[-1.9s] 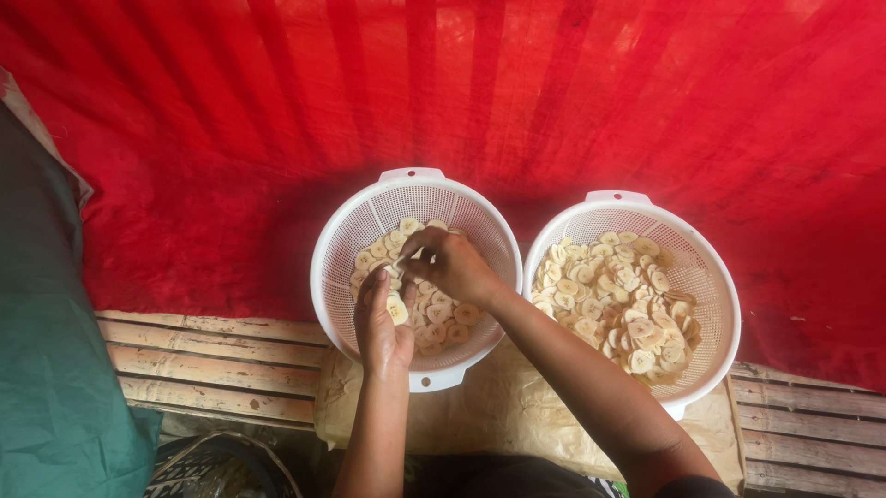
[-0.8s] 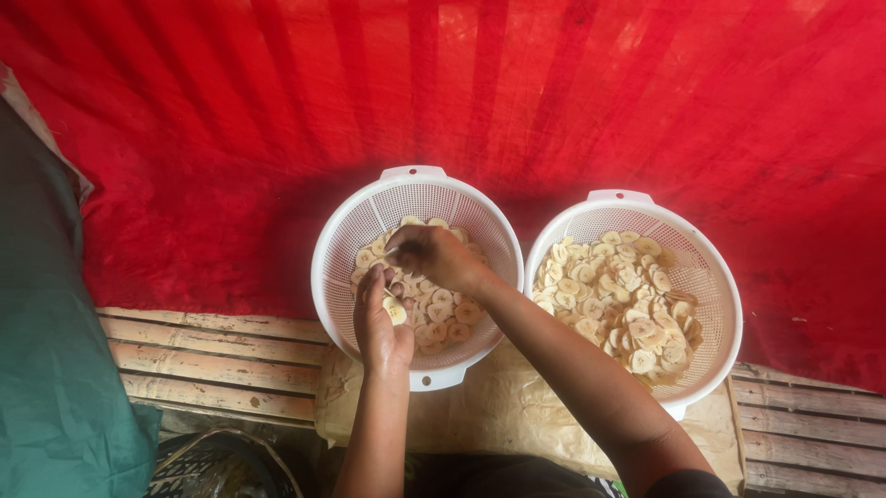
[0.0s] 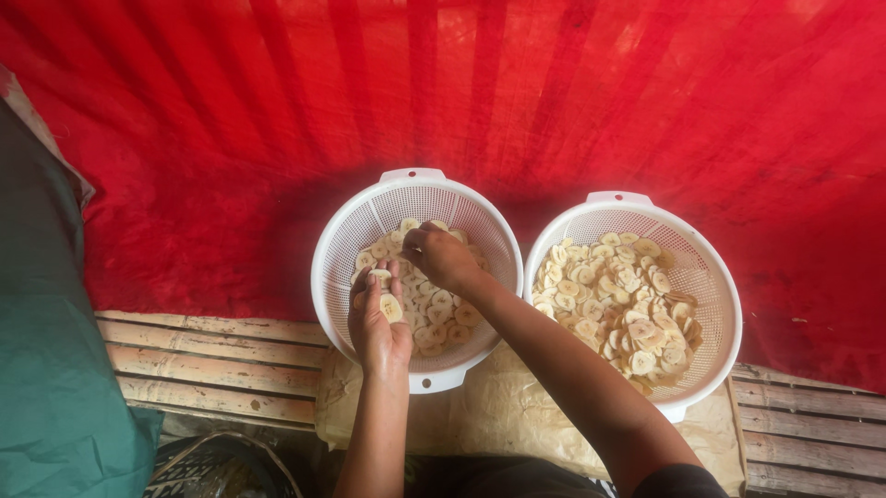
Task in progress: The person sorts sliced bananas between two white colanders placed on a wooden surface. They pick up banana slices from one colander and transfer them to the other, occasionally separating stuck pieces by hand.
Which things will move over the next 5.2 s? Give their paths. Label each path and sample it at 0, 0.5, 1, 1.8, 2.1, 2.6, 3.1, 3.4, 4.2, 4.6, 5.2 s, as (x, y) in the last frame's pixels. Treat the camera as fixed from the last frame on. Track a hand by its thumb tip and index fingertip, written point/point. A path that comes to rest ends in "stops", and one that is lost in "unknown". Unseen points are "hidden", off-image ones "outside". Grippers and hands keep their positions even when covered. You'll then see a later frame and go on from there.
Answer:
small handful of banana slices: (388, 300) (398, 302) (398, 303) (392, 299) (398, 296) (406, 281) (399, 281) (398, 284) (399, 291) (399, 277) (411, 284)
left hand: (372, 278)/(372, 270) (369, 276)/(382, 271) (389, 277)/(384, 268) (398, 301)/(375, 266) (404, 297)/(383, 262) (411, 277)/(410, 256) (391, 278)/(388, 264) (405, 277)/(394, 267) (395, 271)/(399, 268) (404, 277)/(404, 267) (415, 274)/(421, 277)
right hand: (405, 251)/(408, 249) (399, 265)/(400, 261) (449, 253)/(452, 252) (470, 311)/(463, 311) (459, 296)/(456, 292) (421, 284)/(420, 261) (452, 293)/(451, 297) (451, 286)/(452, 288) (450, 302)/(447, 304) (442, 269)/(441, 268) (425, 285)/(422, 276)

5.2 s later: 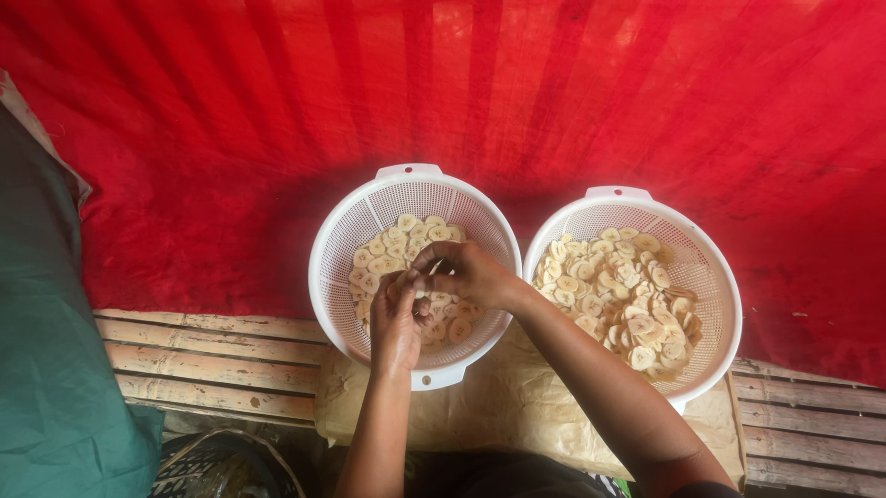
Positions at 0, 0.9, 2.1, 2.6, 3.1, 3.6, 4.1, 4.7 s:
small handful of banana slices: (408, 281) (396, 267) (390, 213) (399, 225) hidden hidden hidden hidden
left hand: (412, 270)/(418, 273) (390, 271)/(393, 260) (402, 211)/(398, 214) (400, 224)/(406, 211) (384, 232)/(384, 229) (361, 234)/(360, 234) (449, 257)/(443, 252) (539, 300)/(538, 282)
right hand: (422, 281)/(419, 272) (423, 290)/(417, 282) (443, 285)/(439, 280) (443, 277)/(439, 270) (443, 280)/(440, 275) (445, 284)/(443, 279) (537, 238)/(526, 226) (591, 299)/(602, 254)

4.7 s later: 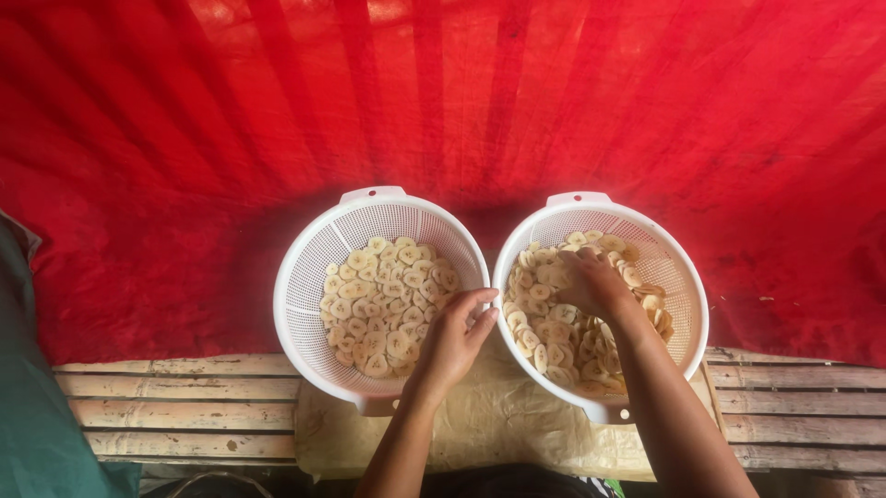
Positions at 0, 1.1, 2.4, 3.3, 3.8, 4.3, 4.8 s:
large handful of banana slices: hidden (621, 316) (629, 328) (553, 284) (552, 284) (428, 285) (384, 303)
single banana slice: hidden hidden hidden hidden (578, 273) (517, 255) (437, 263)
left hand: (498, 311)/(496, 293) (613, 340)/(607, 296) (619, 341)/(620, 307) (557, 277)/(557, 262) (544, 268)/(555, 250) (416, 262)/(430, 253) (366, 283)/(380, 271)
right hand: (554, 301)/(561, 255) (609, 257)/(623, 256) (609, 250)/(616, 259) (576, 283)/(572, 268) (581, 279)/(582, 261) (519, 260)/(519, 252) (441, 260)/(436, 254)

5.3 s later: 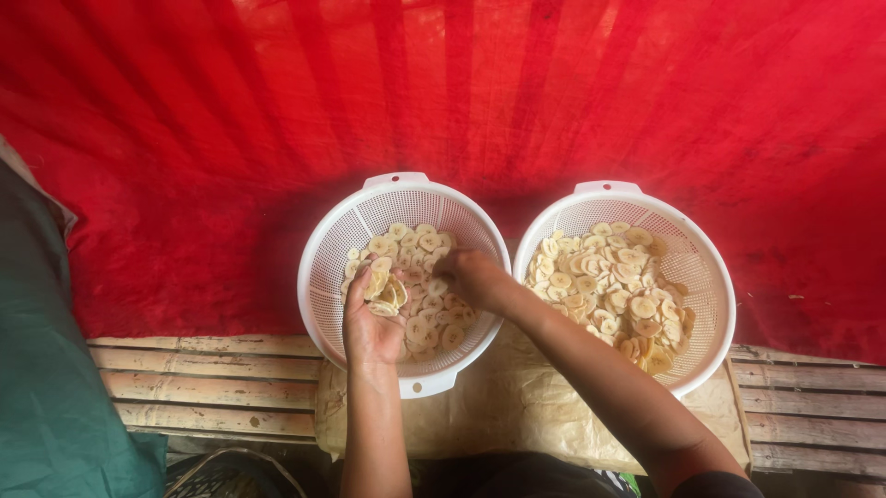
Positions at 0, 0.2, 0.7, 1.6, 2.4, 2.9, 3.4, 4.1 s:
large handful of banana slices: (385, 288) (391, 292) (395, 297) (392, 297) (393, 295) (373, 298) (385, 298) (397, 301)
left hand: (365, 268)/(374, 257) (374, 275)/(383, 262) (380, 272)/(387, 266) (367, 272)/(379, 261) (401, 280)/(391, 264) (366, 277)/(356, 273) (372, 276)/(367, 266) (388, 273)/(397, 264)
right hand: (446, 277)/(435, 274) (442, 278)/(427, 257) (417, 265)/(416, 259) (411, 291)/(408, 278) (422, 255)/(416, 246) (416, 284)/(409, 275) (421, 313)/(420, 306) (405, 275)/(410, 266)

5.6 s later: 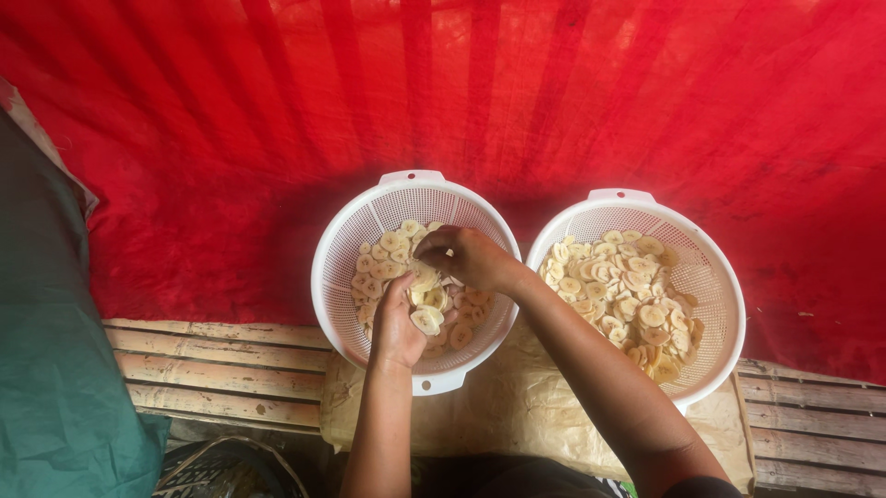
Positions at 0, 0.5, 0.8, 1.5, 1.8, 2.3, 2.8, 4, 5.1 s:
large handful of banana slices: (426, 300) (420, 301) (401, 294) (421, 306) (417, 302) (361, 302) (391, 307) (386, 306) (378, 308)
left hand: (409, 271)/(431, 264) (410, 266)/(425, 262) (376, 273)/(394, 262) (405, 270)/(417, 257) (399, 267)/(418, 261) (331, 272)/(349, 270) (379, 268)/(396, 272) (375, 268)/(387, 267) (360, 265)/(368, 271)
right hand: (423, 263)/(416, 255) (429, 262)/(424, 256) (442, 230)/(441, 225) (412, 277)/(409, 268) (433, 249)/(429, 246) (415, 292)/(412, 290) (394, 274)/(392, 265) (397, 280)/(391, 268) (391, 271)/(392, 269)

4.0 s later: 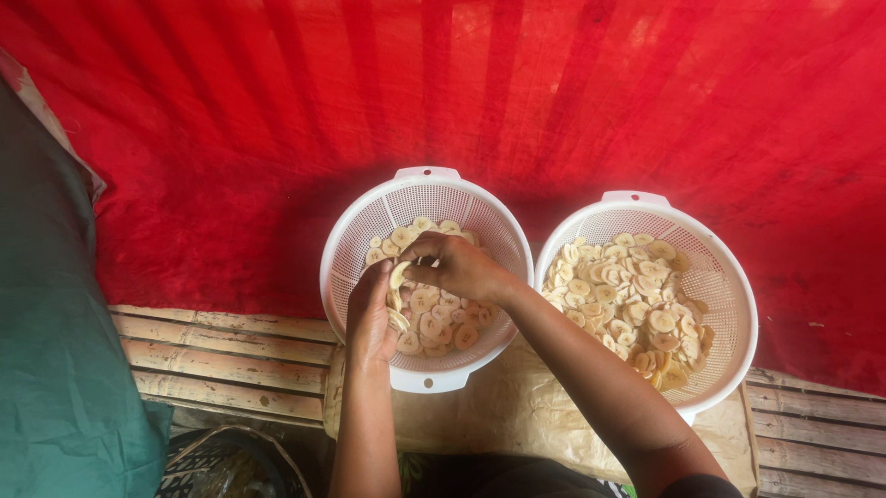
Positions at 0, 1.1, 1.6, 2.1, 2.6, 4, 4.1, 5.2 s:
large handful of banana slices: (396, 300) (387, 302) (373, 294) (394, 300) (400, 307) (388, 302) (383, 300) (391, 283)
left hand: (386, 262)/(398, 261) (371, 259)/(379, 265) (354, 268)/(356, 254) (395, 270)/(395, 253) (403, 270)/(405, 264) (369, 263)/(389, 266) (362, 260)/(385, 263) (401, 277)/(380, 248)
right hand: (408, 275)/(402, 262) (402, 265)/(403, 264) (384, 283)/(386, 279) (404, 243)/(399, 258) (449, 227)/(445, 224) (467, 245)/(462, 243) (473, 251)/(468, 252) (420, 265)/(415, 257)

